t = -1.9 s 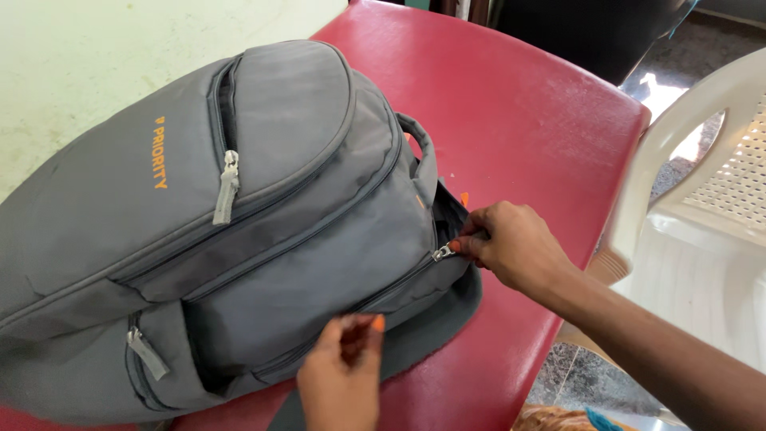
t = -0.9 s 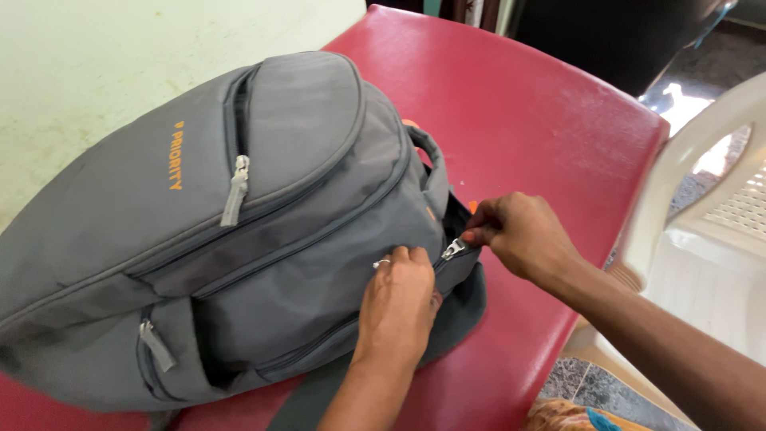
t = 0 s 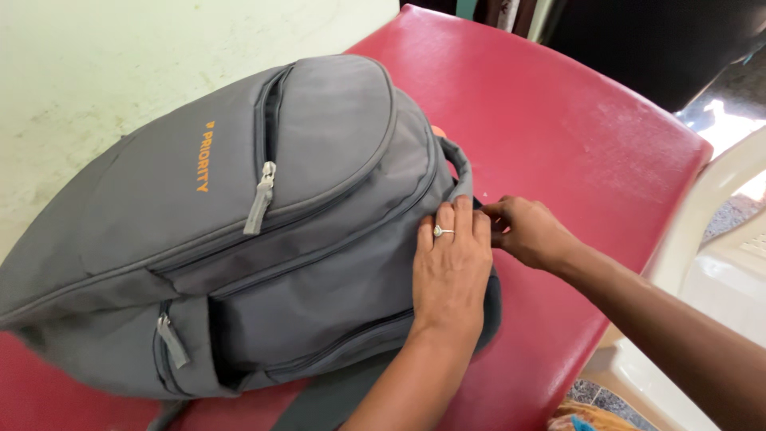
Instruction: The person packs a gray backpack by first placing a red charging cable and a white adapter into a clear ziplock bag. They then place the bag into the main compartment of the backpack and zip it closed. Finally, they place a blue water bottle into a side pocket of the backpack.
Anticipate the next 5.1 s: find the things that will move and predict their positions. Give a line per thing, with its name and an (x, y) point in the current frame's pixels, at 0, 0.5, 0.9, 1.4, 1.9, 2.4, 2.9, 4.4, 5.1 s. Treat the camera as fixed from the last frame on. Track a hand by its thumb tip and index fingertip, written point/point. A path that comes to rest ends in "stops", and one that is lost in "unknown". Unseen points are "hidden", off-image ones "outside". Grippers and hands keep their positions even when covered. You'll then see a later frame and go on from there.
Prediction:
gray backpack: (257, 233) (262, 232) (259, 229) (258, 235) (254, 232) (252, 233) (257, 234) (239, 233) (271, 233)
left hand: (468, 252)/(473, 213) (459, 253)/(452, 239) (477, 230)/(477, 196) (436, 183)/(423, 156) (450, 221)/(438, 190) (476, 235)/(444, 184) (468, 250)/(457, 235) (475, 235)/(444, 180) (174, 301)/(135, 332)
right hand: (484, 236)/(482, 218) (488, 237)/(487, 238) (490, 234)/(481, 234) (468, 253)/(467, 239) (472, 240)/(466, 237) (474, 254)/(462, 250) (479, 241)/(478, 236) (458, 156)/(457, 158) (349, 64)/(347, 102)

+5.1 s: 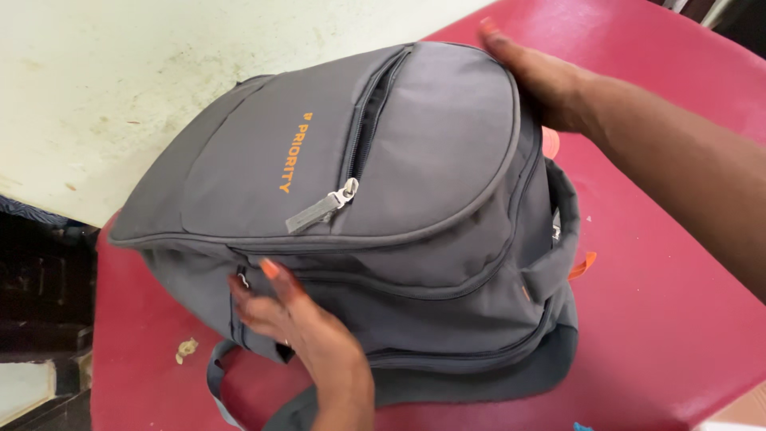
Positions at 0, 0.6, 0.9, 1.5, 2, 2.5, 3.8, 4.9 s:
gray backpack: (365, 210) (370, 195) (391, 177) (402, 202) (389, 207) stops
left hand: (272, 264)/(231, 276) (256, 247)/(243, 235) (217, 184)/(246, 143) (520, 137)/(488, 33) (532, 173)/(534, 94) (528, 174)/(530, 98) (540, 175)/(545, 112) (596, 191)/(555, 139)
right hand: (485, 34)/(466, 76) (517, 57)/(511, 49) (537, 25)/(539, 22) (558, 126)/(548, 134) (586, 242)/(582, 231) (570, 336)/(563, 288) (575, 289)/(572, 275) (584, 281)/(574, 263)

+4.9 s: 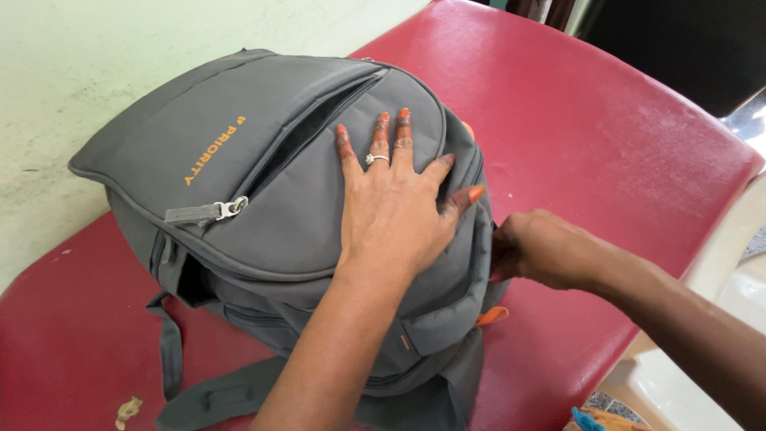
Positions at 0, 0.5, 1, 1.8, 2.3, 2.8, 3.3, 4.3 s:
gray backpack: (305, 215) (321, 207) (331, 202) (334, 201) (323, 207) (311, 210) (308, 209) (321, 209)
left hand: (481, 194)/(449, 150) (458, 232)/(441, 153) (449, 225)/(436, 154) (470, 217)/(430, 163) (376, 164)/(346, 118) (289, 149)/(278, 147) (287, 151)/(245, 95) (304, 137)/(266, 101)
right hand: (490, 275)/(483, 260) (517, 206)/(522, 203) (487, 148)/(484, 146) (463, 148)/(473, 145) (474, 143)/(474, 133) (334, 142)/(324, 105) (332, 154)/(327, 126) (461, 147)/(473, 115)

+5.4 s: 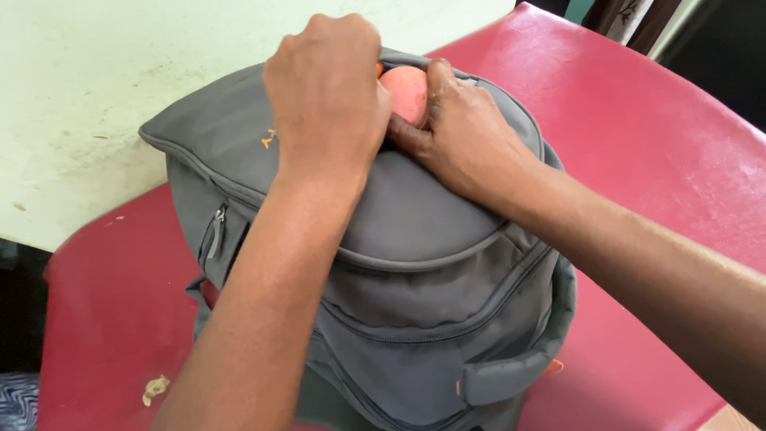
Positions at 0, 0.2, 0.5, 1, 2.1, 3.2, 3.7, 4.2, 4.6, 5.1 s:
gray backpack: (371, 233) (367, 236) (371, 238) (361, 234) (371, 194) (374, 213) (377, 212) (383, 197) (380, 196) (377, 202)
pink-orange ball: (405, 95) (409, 95) (419, 114) (534, 75) hidden (457, 102) hidden hidden hidden hidden
left hand: (357, 61)/(356, 63) (364, 62)/(366, 54) (376, 121)/(388, 72) (404, 97)/(415, 87) (450, 113)/(440, 93) (444, 80)/(442, 84) (476, 92)/(472, 91) (471, 120)/(467, 121) (469, 134)/(463, 133) (473, 127)/(470, 128)
right hand: (382, 119)/(430, 88) (389, 125)/(440, 90) (396, 145)/(435, 85) (518, 70)/(540, 53) (474, 98)/(446, 116) (455, 118)/(464, 95) (453, 143)/(450, 116) (441, 123)/(430, 95) (433, 121)/(428, 119) (419, 108)/(419, 99)

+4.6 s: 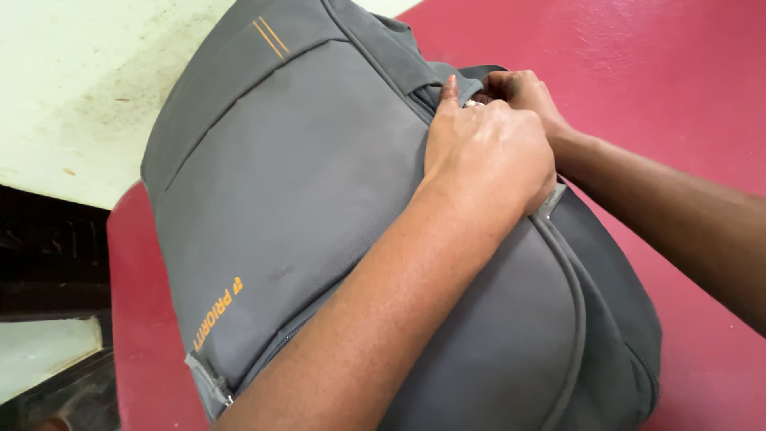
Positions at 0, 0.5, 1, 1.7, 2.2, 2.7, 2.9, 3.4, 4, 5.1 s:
gray backpack: (389, 233) (385, 233) (390, 231) (352, 309) (356, 373) outside outside outside outside outside
left hand: (518, 169)/(510, 158) (526, 156)/(523, 150) (529, 151)/(525, 144) (509, 203)/(464, 131) (511, 240)/(485, 152) (188, 389)/(160, 339) (199, 421)/(204, 400) outside/(254, 415) outside/(262, 414) outside/(220, 379)
right hand: (475, 108)/(469, 103) (458, 82)/(460, 63) (460, 83)/(459, 69) (495, 74)/(482, 62) (443, 167)/(439, 137) (249, 399)/(257, 277) outside/(172, 416) outside outside/(228, 425) (519, 182)/(559, 130)

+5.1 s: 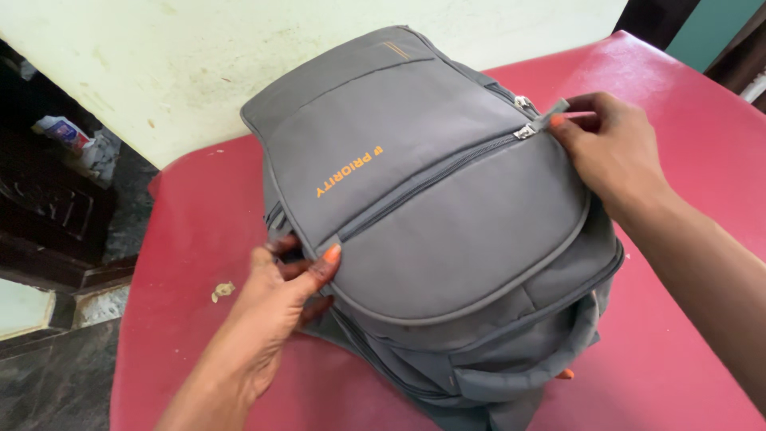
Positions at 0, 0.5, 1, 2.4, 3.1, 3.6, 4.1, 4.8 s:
gray backpack: (431, 215) (413, 255) (394, 322) (382, 320) stops
blue water bottle: hidden hidden outside outside (293, 409) (312, 395) (360, 402) (366, 333)
left hand: (335, 247)/(300, 242) (386, 207)/(288, 196) (372, 217)/(282, 201) (195, 373)/(229, 356) (148, 419)/(232, 401) (246, 384)/(303, 370) (274, 390)/(315, 376) (284, 288)/(259, 254)
right hand: (548, 127)/(569, 114) (540, 143)/(555, 143) (463, 125)/(505, 78) outside (215, 370)/(234, 368) (293, 329)/(302, 384) (320, 374)/(314, 379) (342, 333)/(332, 337)

